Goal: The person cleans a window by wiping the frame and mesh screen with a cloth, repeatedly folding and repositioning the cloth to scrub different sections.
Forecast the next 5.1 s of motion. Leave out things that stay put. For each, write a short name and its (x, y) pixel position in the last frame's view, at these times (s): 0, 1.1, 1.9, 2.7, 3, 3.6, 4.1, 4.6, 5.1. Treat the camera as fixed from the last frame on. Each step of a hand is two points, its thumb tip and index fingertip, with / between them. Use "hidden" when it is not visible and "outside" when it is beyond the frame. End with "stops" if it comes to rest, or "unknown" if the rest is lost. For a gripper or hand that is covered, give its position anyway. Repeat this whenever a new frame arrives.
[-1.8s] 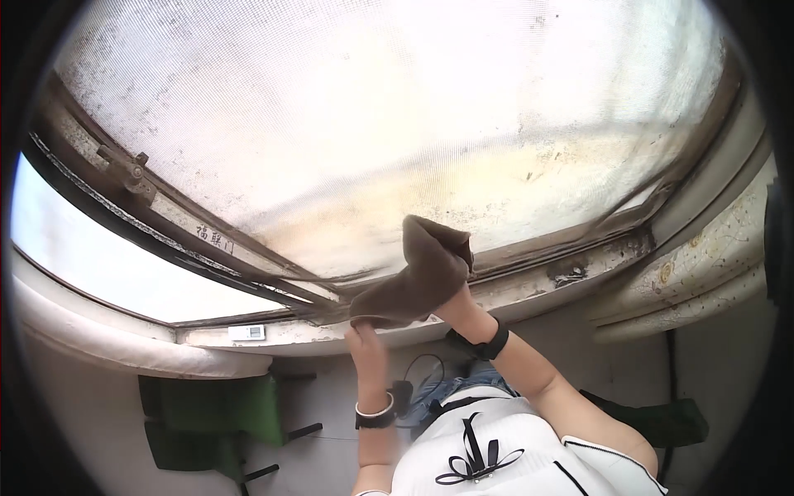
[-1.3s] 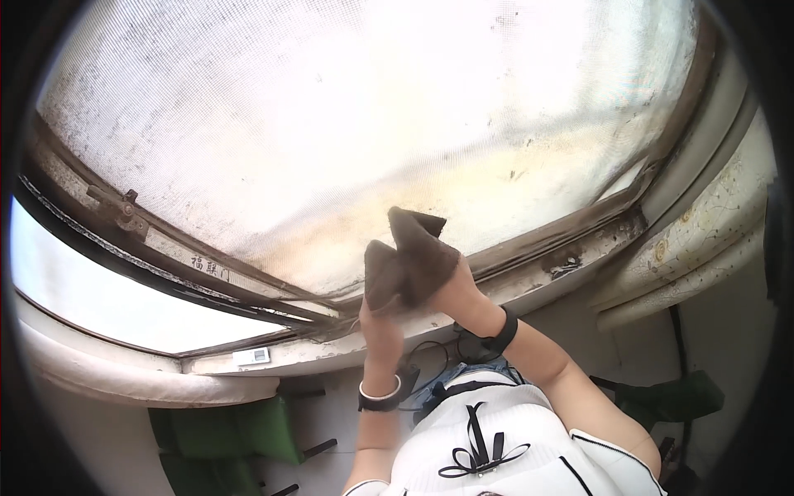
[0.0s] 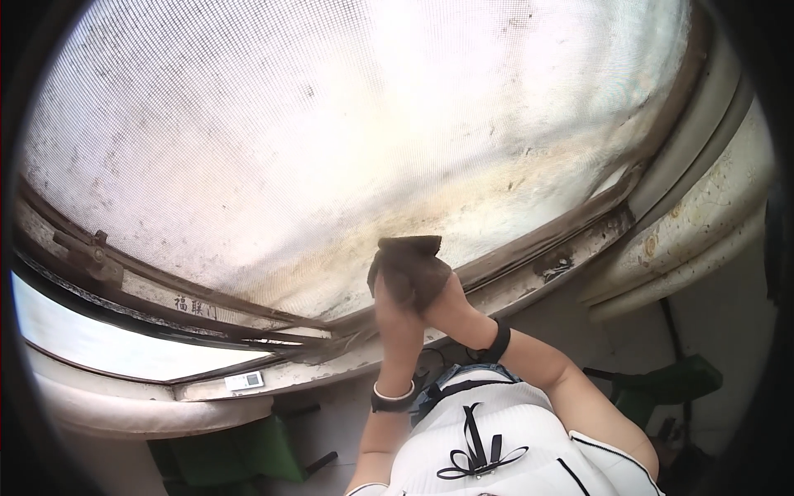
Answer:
brown cloth: (411, 269) (409, 273) (407, 279) (429, 258) (452, 218) (458, 255) (501, 225) (499, 240) (468, 199)
left hand: (399, 293)/(390, 259) (389, 295)/(386, 272) (369, 286)/(373, 262) (355, 276)/(352, 247) (365, 263)/(361, 236) (427, 249)/(431, 231) (432, 247)/(439, 235) (489, 214)/(503, 197) (400, 243)/(409, 231)
right hand: (400, 281)/(387, 254) (403, 283)/(389, 256) (385, 296)/(383, 265) (421, 250)/(434, 229) (427, 208)/(461, 200) (442, 263)/(447, 239) (491, 220)/(508, 199) (499, 268)/(504, 243) (481, 172)/(484, 159)

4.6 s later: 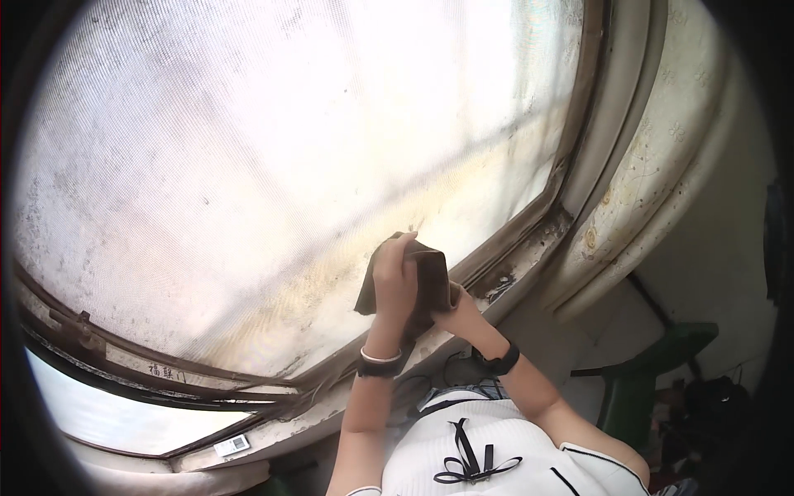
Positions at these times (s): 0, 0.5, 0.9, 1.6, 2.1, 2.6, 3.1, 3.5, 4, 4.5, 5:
brown cloth: (422, 277) (375, 247) (256, 365) (433, 235) (388, 265) (293, 368) (348, 331) (401, 286) (301, 356) (389, 326) (370, 364)
left hand: (403, 256)/(412, 237) (326, 297)/(333, 285) (242, 400)/(237, 385) (408, 278)/(421, 262) (334, 301)/(340, 290) (269, 399)/(270, 389) (323, 358)/(322, 344) (351, 331)/(351, 317) (275, 395)/(278, 384) (356, 349)/(356, 343) (344, 355)/(350, 357)
right hand: (432, 301)/(432, 277) (379, 222)/(382, 210) (246, 361)/(235, 352) (461, 219)/(467, 212) (394, 234)/(401, 227) (292, 353)/(282, 346) (364, 318)/(355, 308) (430, 242)/(431, 235) (305, 338)/(298, 328) (400, 310)/(407, 305) (379, 369)/(369, 348)

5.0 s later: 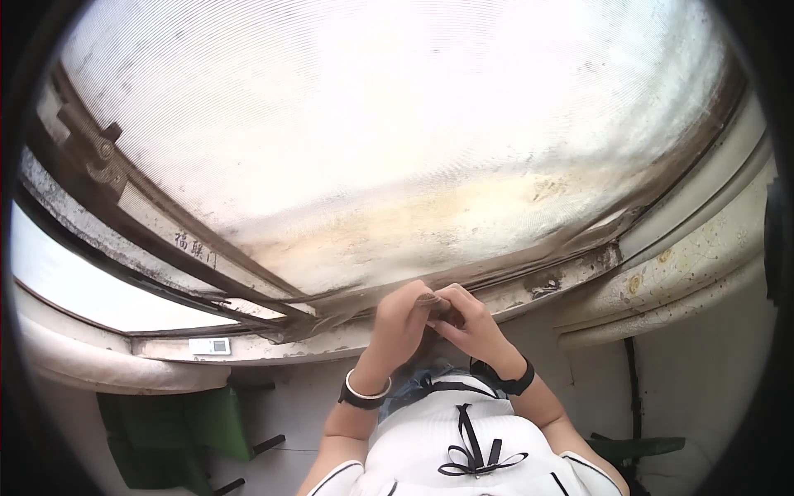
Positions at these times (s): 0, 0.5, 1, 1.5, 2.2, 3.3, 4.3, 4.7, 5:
brown cloth: (438, 315) (370, 333) (473, 293) (318, 308) (467, 255) (470, 249) (426, 265) (446, 250) (326, 288)
left hand: (423, 296)/(428, 300) (337, 372)/(316, 337) (424, 285)/(427, 274) (280, 322)/(281, 311) (419, 244)/(415, 247) (432, 237)/(445, 239) (383, 257)/(391, 254) (401, 239)/(412, 236) (282, 288)/(301, 272)
right hand: (436, 322)/(437, 297) (404, 297)/(410, 293) (516, 264)/(510, 264) (340, 285)/(327, 290) (510, 226)/(493, 231) (507, 219)/(493, 219) (461, 231)/(445, 229) (477, 225)/(460, 223) (337, 271)/(316, 273)

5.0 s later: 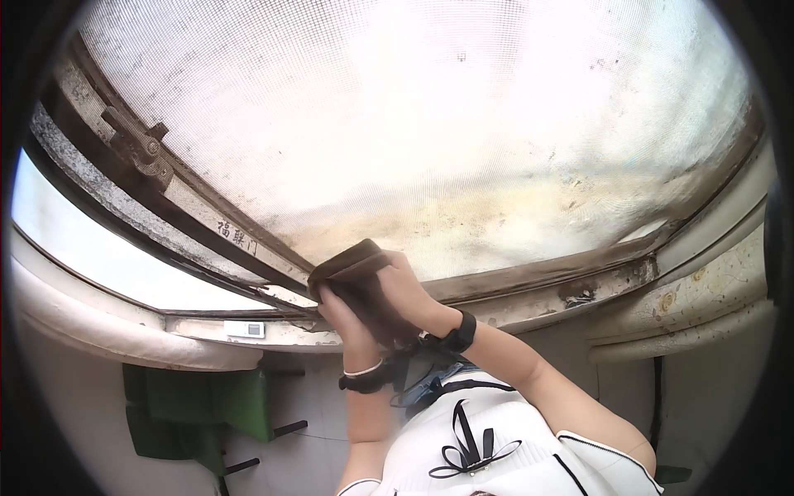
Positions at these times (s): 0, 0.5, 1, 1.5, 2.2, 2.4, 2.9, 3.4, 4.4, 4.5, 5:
brown cloth: (360, 283) (469, 255) (450, 255) (386, 286) (506, 259) (441, 270) (382, 304) (516, 267) (402, 279) (407, 285) (493, 267)
left hand: (317, 281)/(337, 266) (426, 242)/(430, 241) (402, 242)/(411, 235) (343, 272)/(354, 265) (474, 237)/(484, 233) (407, 256)/(416, 251) (339, 296)/(347, 289) (480, 253)/(489, 254) (385, 263)/(388, 264) (389, 265)/(393, 268) (460, 273)/(469, 271)
right hand: (370, 267)/(350, 268) (506, 228)/(489, 224) (476, 237)/(458, 232) (397, 264)/(378, 259) (538, 236)/(526, 229) (467, 244)/(454, 244) (399, 274)/(381, 274) (549, 245)/(538, 244) (403, 284)/(398, 279) (411, 286)/(407, 281) (514, 243)/(508, 239)

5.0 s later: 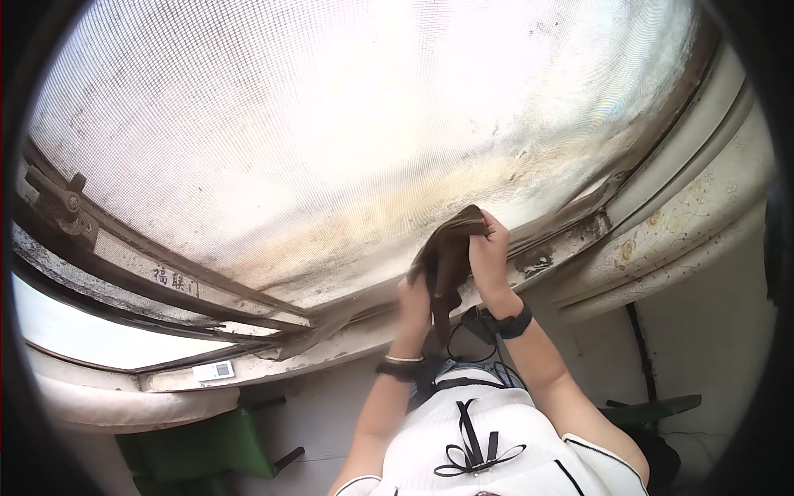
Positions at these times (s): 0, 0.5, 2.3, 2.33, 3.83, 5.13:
brown cloth: (447, 254) (371, 283) (437, 299) (445, 293) (420, 296) (451, 283)
left hand: (414, 267)/(422, 263) (363, 295)/(368, 289) (427, 303)/(430, 292) (442, 300)/(445, 289) (338, 308)/(349, 305) (432, 308)/(435, 288)
right hand: (463, 226)/(456, 224) (375, 295)/(362, 284) (447, 307)/(443, 295) (458, 302)/(454, 288) (490, 267)/(489, 267) (468, 290)/(465, 281)

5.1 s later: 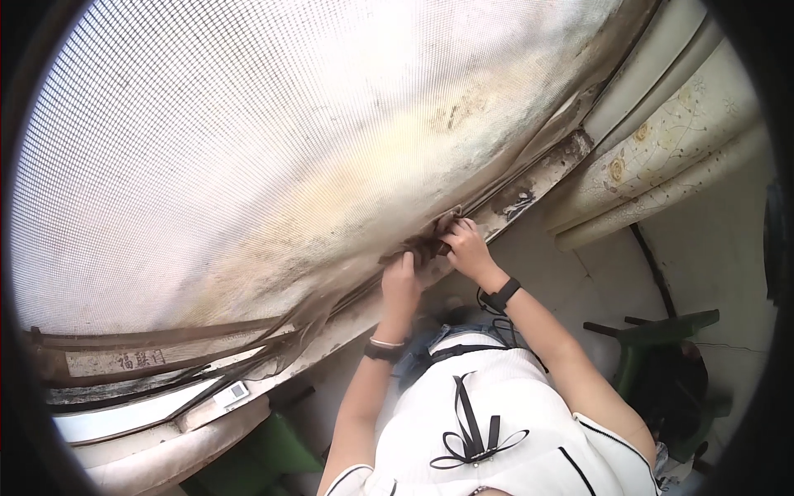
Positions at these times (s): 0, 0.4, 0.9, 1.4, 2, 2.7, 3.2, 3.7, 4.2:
brown cloth: (426, 246) (406, 259) (354, 305) (409, 264) (421, 252) (377, 286) (460, 225) (348, 316) (403, 275)
left hand: (412, 277)/(410, 255) (392, 286)/(389, 268) (353, 321)/(342, 316) (404, 279)/(402, 259) (397, 271)/(396, 260) (367, 307)/(360, 297) (428, 256)/(427, 244) (339, 343)/(333, 341) (398, 285)/(395, 274)
right hand: (446, 248)/(441, 239) (423, 269)/(419, 262) (372, 313)/(366, 309) (431, 268)/(425, 264) (437, 261)/(430, 250) (391, 297)/(377, 288) (495, 216)/(482, 202) (363, 318)/(344, 313) (417, 272)/(411, 267)

